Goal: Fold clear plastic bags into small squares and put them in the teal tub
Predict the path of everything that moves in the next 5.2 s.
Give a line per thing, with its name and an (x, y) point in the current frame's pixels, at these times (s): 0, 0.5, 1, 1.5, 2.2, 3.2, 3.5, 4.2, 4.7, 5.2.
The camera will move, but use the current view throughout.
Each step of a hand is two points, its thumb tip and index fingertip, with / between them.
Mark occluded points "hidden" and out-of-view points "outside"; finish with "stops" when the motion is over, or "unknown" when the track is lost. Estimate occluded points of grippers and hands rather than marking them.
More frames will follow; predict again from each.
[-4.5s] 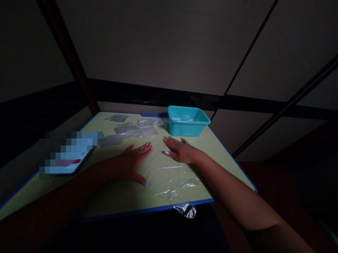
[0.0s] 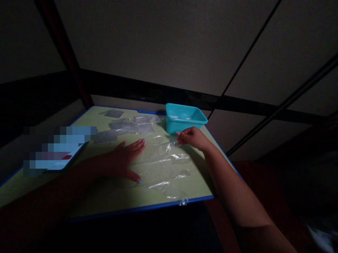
right hand: (175, 133)/(178, 141) (172, 143)/(174, 142) (176, 144)/(173, 142) (179, 138)/(175, 138) (155, 168)/(152, 147) (152, 156)/(147, 142) (159, 148)/(156, 136) (144, 175)/(142, 149) (184, 161)/(183, 145) (187, 157)/(187, 142)

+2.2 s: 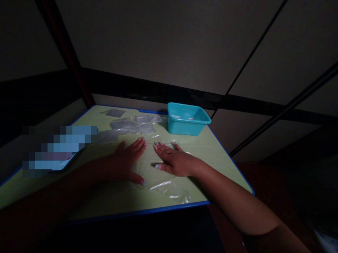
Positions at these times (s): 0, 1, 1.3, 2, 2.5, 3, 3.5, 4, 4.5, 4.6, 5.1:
clear plastic glove-shaped bag: (155, 167) (153, 166) (154, 166) (152, 166) (156, 165) (157, 164) (148, 162) (148, 163) (148, 164) stops
left hand: (144, 184)/(147, 145) (146, 175)/(145, 143) (147, 175)/(148, 141) (146, 187)/(152, 147) (148, 182)/(152, 143) (149, 179)/(154, 145) (141, 177)/(147, 142) (138, 178)/(145, 141) (143, 157)/(144, 133) (140, 172)/(145, 137) (139, 180)/(148, 141)
right hand: (155, 170)/(153, 148) (153, 157)/(148, 143) (160, 149)/(157, 136) (144, 177)/(143, 150) (185, 162)/(185, 145) (190, 159)/(189, 143) (135, 191)/(146, 157) (153, 228)/(158, 174) (188, 213)/(169, 178) (190, 211)/(167, 182) (182, 208)/(164, 196)

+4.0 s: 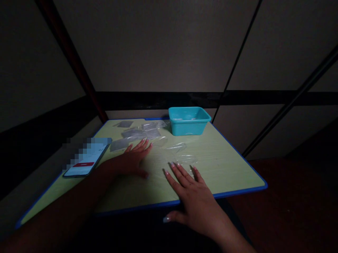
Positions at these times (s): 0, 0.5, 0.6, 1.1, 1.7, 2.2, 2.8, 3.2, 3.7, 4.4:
clear plastic glove-shaped bag: (156, 163) (156, 164) (156, 165) (157, 165) (156, 168) (156, 169) (159, 169) (161, 170) (162, 171) (164, 171)
left hand: (149, 178)/(152, 145) (152, 159)/(151, 137) (150, 172)/(152, 141) (150, 179)/(155, 145) (157, 185)/(166, 154) (161, 185)/(167, 155) (158, 195)/(167, 157) (159, 192)/(166, 154) (168, 186)/(170, 155) (167, 191)/(168, 153)
right hand: (165, 220)/(165, 172) (199, 208)/(176, 175) (201, 206)/(174, 179) (191, 202)/(172, 190) (183, 199)/(171, 194) (174, 191)/(171, 195) (165, 168)/(173, 173) (166, 168)/(174, 170) (172, 156)/(171, 152) (175, 173)/(169, 147)

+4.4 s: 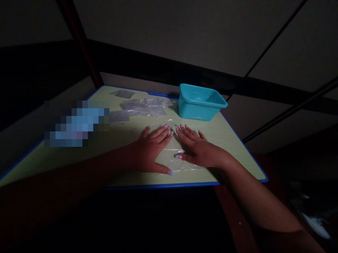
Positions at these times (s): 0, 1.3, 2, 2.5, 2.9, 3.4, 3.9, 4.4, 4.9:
left hand: (169, 173)/(173, 135) (156, 117)/(155, 121) (154, 106)/(157, 121) (149, 100)/(157, 120) (148, 97)/(157, 119) (148, 102)/(153, 115) (153, 122)/(152, 122) (151, 110)/(152, 122) (146, 98)/(155, 125)
right hand: (178, 157)/(175, 129) (175, 126)/(173, 122) (168, 122)/(170, 121) (169, 124)/(171, 124) (169, 124)/(171, 124) (171, 122)/(174, 122) (173, 125)/(175, 125) (176, 138)/(177, 137) (172, 125)/(168, 131)

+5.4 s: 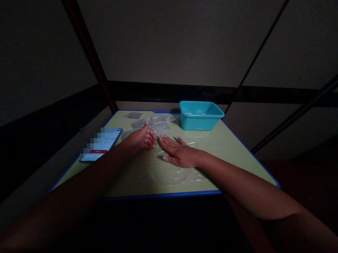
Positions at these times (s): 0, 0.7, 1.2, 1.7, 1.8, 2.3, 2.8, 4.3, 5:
clear plastic glove-shaped bag: (168, 166) (164, 167) (165, 166) (170, 162) (170, 162) (171, 162) (172, 162) (172, 160) (172, 159)
left hand: (149, 118)/(154, 138) (141, 114)/(151, 135) (136, 114)/(151, 137) (142, 116)/(153, 139) (144, 117)/(153, 140) (142, 117)/(152, 137) (140, 120)/(157, 131) (156, 143)/(151, 141) (156, 141)/(150, 142)
right hand: (162, 160)/(157, 140) (160, 166)/(151, 148) (159, 166)/(150, 150) (167, 152)/(162, 137) (167, 154)/(162, 139) (175, 132)/(170, 139) (176, 130)/(169, 139) (191, 137)/(193, 134) (194, 142)/(194, 141)

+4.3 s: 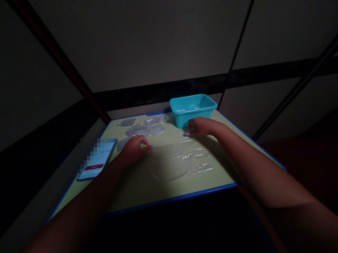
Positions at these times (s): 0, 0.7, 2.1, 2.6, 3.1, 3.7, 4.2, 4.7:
left hand: (152, 147)/(147, 146) (152, 145)/(146, 147) (152, 146)/(147, 147) (165, 154)/(163, 143) (170, 169)/(169, 149) (171, 176)/(167, 146) (171, 175)/(167, 145) (171, 174)/(167, 146)
right hand: (188, 134)/(189, 130) (192, 139)/(191, 137) (191, 138)/(193, 139) (193, 134)/(194, 134) (160, 153)/(153, 140) (170, 149)/(167, 137) (188, 137)/(186, 125) (180, 161)/(174, 142)

